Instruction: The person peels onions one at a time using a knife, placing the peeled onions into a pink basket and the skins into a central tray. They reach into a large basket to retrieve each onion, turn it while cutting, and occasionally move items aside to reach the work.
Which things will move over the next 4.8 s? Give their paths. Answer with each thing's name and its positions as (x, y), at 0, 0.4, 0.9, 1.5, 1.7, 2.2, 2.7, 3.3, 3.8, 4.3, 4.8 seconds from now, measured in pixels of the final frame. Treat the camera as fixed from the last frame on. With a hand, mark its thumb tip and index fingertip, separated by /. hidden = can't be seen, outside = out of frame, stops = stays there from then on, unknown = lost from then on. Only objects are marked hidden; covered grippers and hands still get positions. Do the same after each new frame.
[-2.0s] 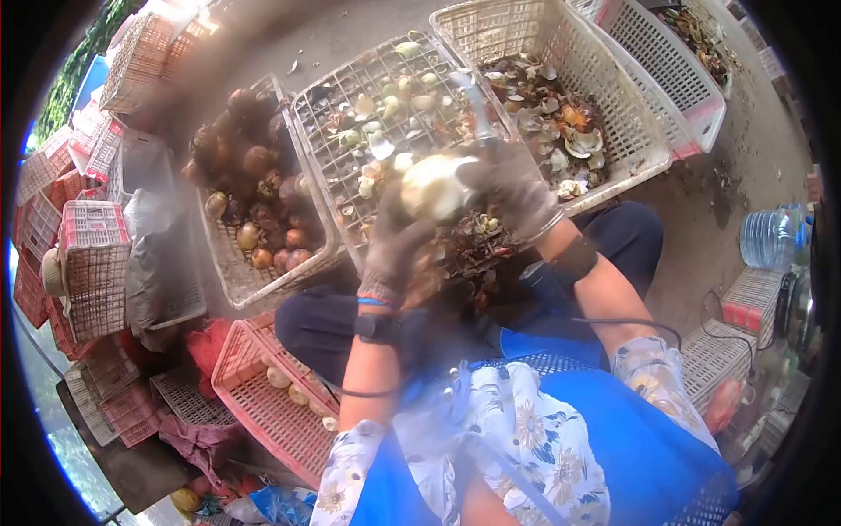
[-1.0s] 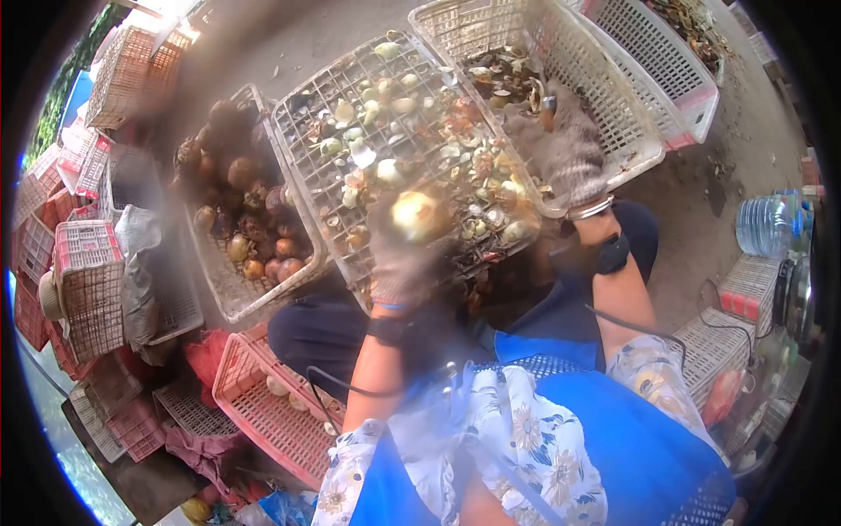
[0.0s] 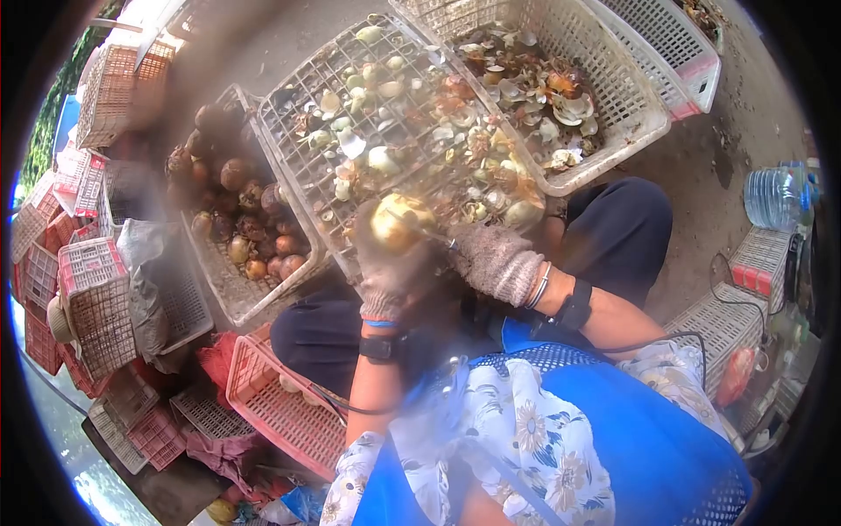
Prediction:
small curved knife: (439, 238) (444, 231) (483, 230) (423, 157) (441, 191) (445, 214) (469, 238) (438, 193) (476, 179) (444, 197) (456, 193)
large yellowish onion: (399, 222) (402, 220) (392, 234) (405, 214) (402, 206) (425, 205) (394, 190) (388, 180) (398, 212) (404, 220) (406, 199)
left hand: (436, 239)/(380, 202) (434, 241)/(381, 202) (427, 249)/(375, 216) (424, 238)/(386, 197) (426, 229)/(383, 194) (439, 228)/(401, 195) (408, 206)/(395, 186) (404, 196)/(378, 163) (425, 237)/(382, 200) (430, 241)/(386, 216) (429, 228)/(381, 196)
right hand: (458, 255)/(460, 243) (457, 241)/(451, 230) (487, 248)/(493, 237) (427, 190)/(433, 183) (441, 217)/(453, 204) (451, 246)/(463, 228) (479, 266)/(485, 248) (461, 217)/(464, 191) (476, 208)/(477, 187) (476, 224)/(469, 201) (473, 226)/(469, 196)

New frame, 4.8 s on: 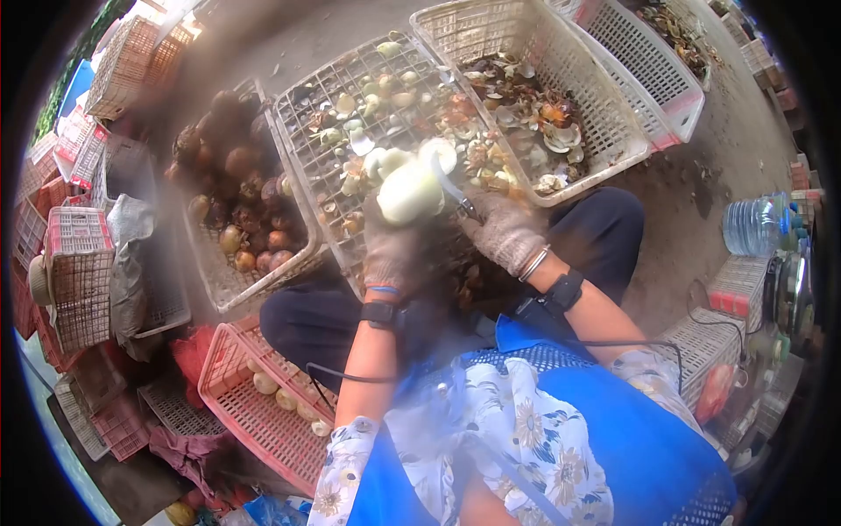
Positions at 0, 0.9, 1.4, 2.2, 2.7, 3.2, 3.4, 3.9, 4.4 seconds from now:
small curved knife: (455, 193) (409, 212) (412, 217) (417, 227) (447, 201) (430, 209) (428, 203) (434, 235) (480, 184)
large yellowish onion: (410, 193) (389, 218) (372, 223) (366, 219) (386, 224) (379, 236) (385, 235) (404, 229) (411, 244)
left hand: (429, 221)/(387, 189) (416, 237)/(374, 203) (385, 230)/(371, 211) (388, 223)/(377, 207) (366, 226)/(379, 218) (410, 266)/(389, 223) (411, 264)/(386, 219) (425, 270)/(413, 223) (419, 268)/(398, 223)
right hand: (468, 223)/(466, 197) (448, 235)/(435, 205) (444, 248)/(443, 236) (444, 253)/(429, 226) (464, 231)/(462, 207) (459, 231)/(449, 197) (453, 231)/(446, 202) (463, 246)/(464, 220) (495, 211)/(501, 203)

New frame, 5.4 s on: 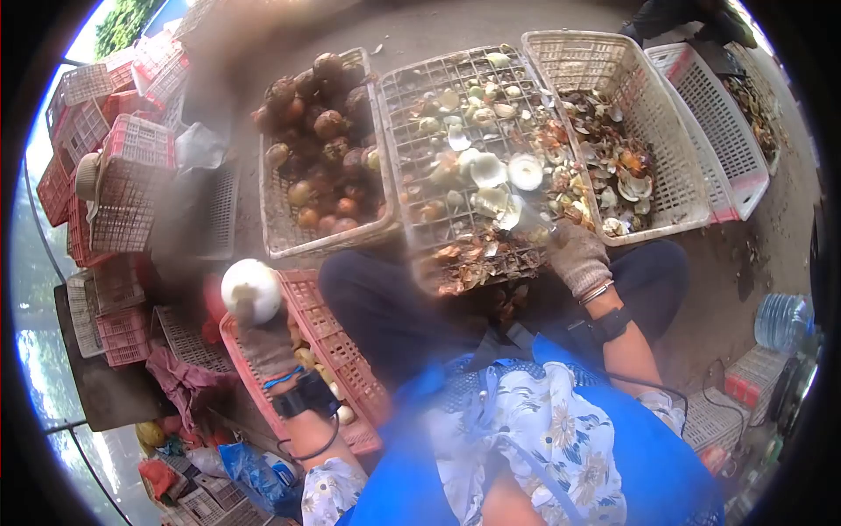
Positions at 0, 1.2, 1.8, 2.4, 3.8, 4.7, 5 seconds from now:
small curved knife: (539, 221) (515, 181) (513, 236) (525, 236) (527, 236) (543, 187) (527, 198)
reddish-brown onion: hidden (345, 144) (403, 198) (470, 245) (452, 255) (461, 254) (483, 249)
left hand: (248, 304)/(255, 280) (351, 140)/(353, 135) (405, 211)/(419, 171) (495, 268)/(477, 217) (481, 274)/(468, 234) (462, 279)/(460, 237) (491, 256)/(487, 205)
right hand: (550, 239)/(559, 234) (518, 204)/(531, 186) (507, 260)/(518, 228) (519, 279)/(527, 241) (510, 277)/(509, 252) (540, 198)/(549, 188) (513, 245)/(511, 231)

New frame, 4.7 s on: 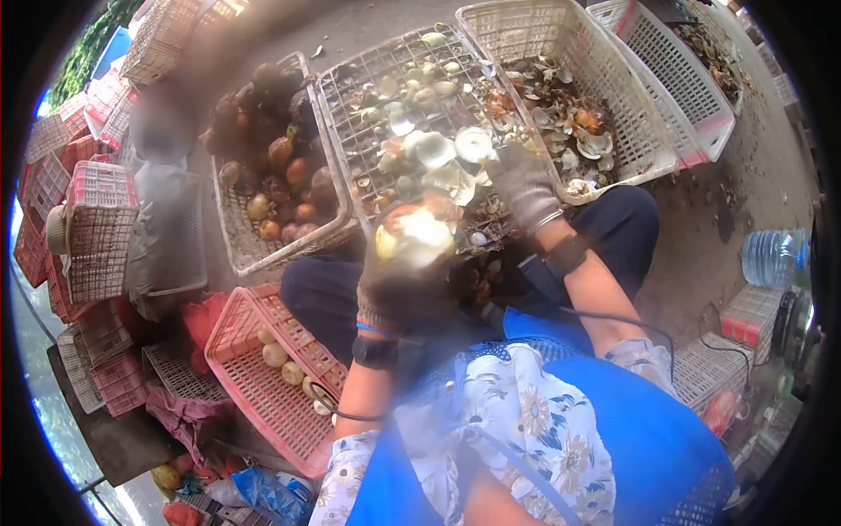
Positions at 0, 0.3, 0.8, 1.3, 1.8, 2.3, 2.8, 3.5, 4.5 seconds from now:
small curved knife: (491, 155) (469, 166) (459, 170) (495, 197) (462, 208) (465, 205) (476, 216) (469, 212) (475, 168)
reddish-brown onion: (413, 237) (432, 227) (441, 195) (444, 191) (446, 187) (442, 189) (443, 192) stops
left hand: (415, 262)/(410, 220) (443, 233)/(430, 182) (465, 213)/(435, 174) (459, 212)/(427, 167) (472, 198)/(433, 173) (469, 201)/(429, 173) (460, 204)/(426, 173) (469, 198)/(432, 176) (453, 220)/(434, 177)
right hand: (489, 167)/(499, 156) (463, 218)/(458, 204) (452, 204)/(470, 194) (493, 204)/(500, 188) (483, 231)/(482, 222) (490, 226)/(487, 221) (491, 238)/(492, 232) (479, 239)/(480, 235) (480, 181)/(487, 176)

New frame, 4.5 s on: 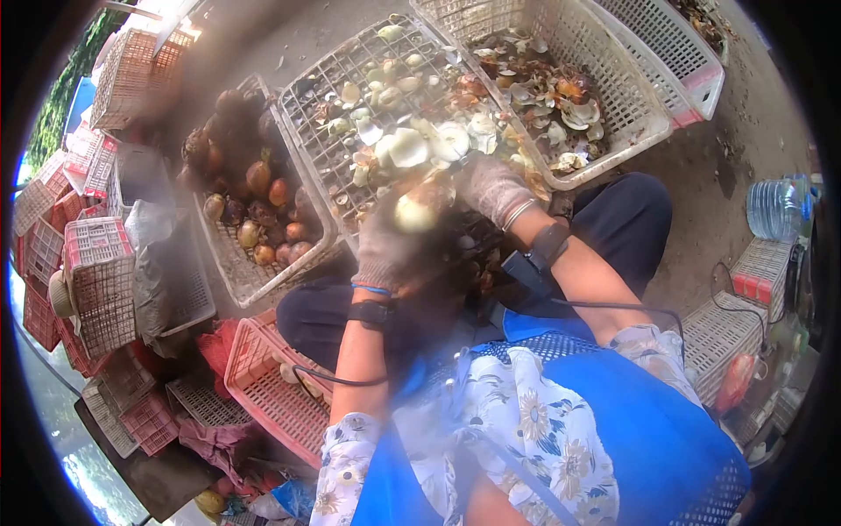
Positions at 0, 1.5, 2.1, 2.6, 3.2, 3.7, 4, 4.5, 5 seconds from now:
small curved knife: (453, 166) (462, 195) hidden hidden hidden (433, 178) (442, 189) (455, 206) hidden
reddish-brown onion: (419, 209) (422, 197) (429, 203) (418, 202) (416, 206) (389, 209) (411, 200) (422, 225) (421, 203)
left hand: (436, 230)/(409, 188) (458, 212)/(419, 183) (438, 229)/(416, 186) (437, 224)/(404, 187) (432, 234)/(412, 197) (414, 228)/(395, 192) (440, 227)/(416, 194) (458, 241)/(418, 211) (454, 218)/(415, 195)
right hand: (460, 180)/(468, 172) (490, 227)/(487, 190) (479, 224)/(478, 194) (472, 229)/(469, 203) (469, 247)/(466, 226) (456, 223)/(448, 195) (469, 219)/(463, 201) (477, 240)/(478, 215) (483, 239)/(479, 203)

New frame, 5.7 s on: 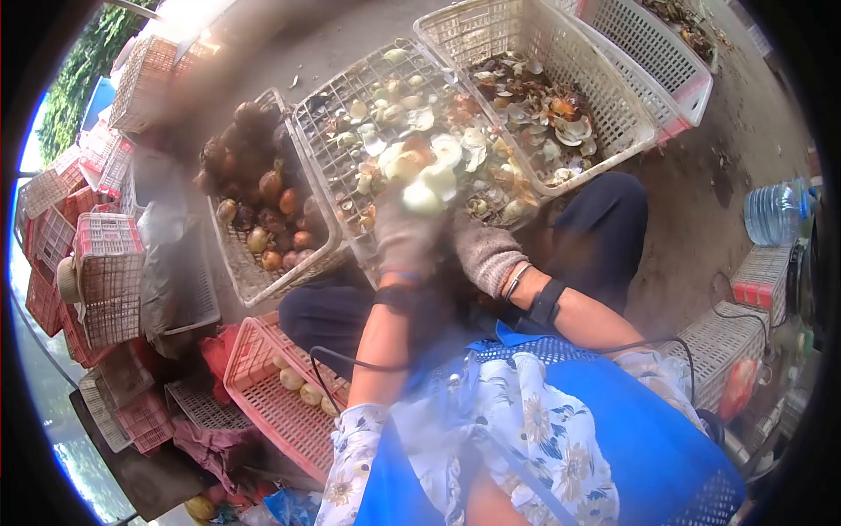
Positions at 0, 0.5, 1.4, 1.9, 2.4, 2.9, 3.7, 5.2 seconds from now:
small curved knife: hidden (462, 193) hidden hidden hidden hidden (553, 140) (466, 86)
reddish-brown onion: (422, 196) (224, 365) hidden hidden hidden hidden hidden hidden
left hand: (444, 209)/(405, 179) (217, 366)/(221, 355) (240, 180)/(231, 162) (243, 274)/(241, 268) (313, 385)/(307, 383) (317, 377)/(318, 378) (237, 238)/(237, 221) (311, 208)/(306, 196)
right hand: (468, 244)/(465, 224) (480, 221)/(482, 190) (476, 220)/(468, 192) (477, 216)/(468, 189) (476, 213)/(494, 196) (468, 203)/(478, 185) (546, 191)/(553, 170) (465, 133)/(470, 114)

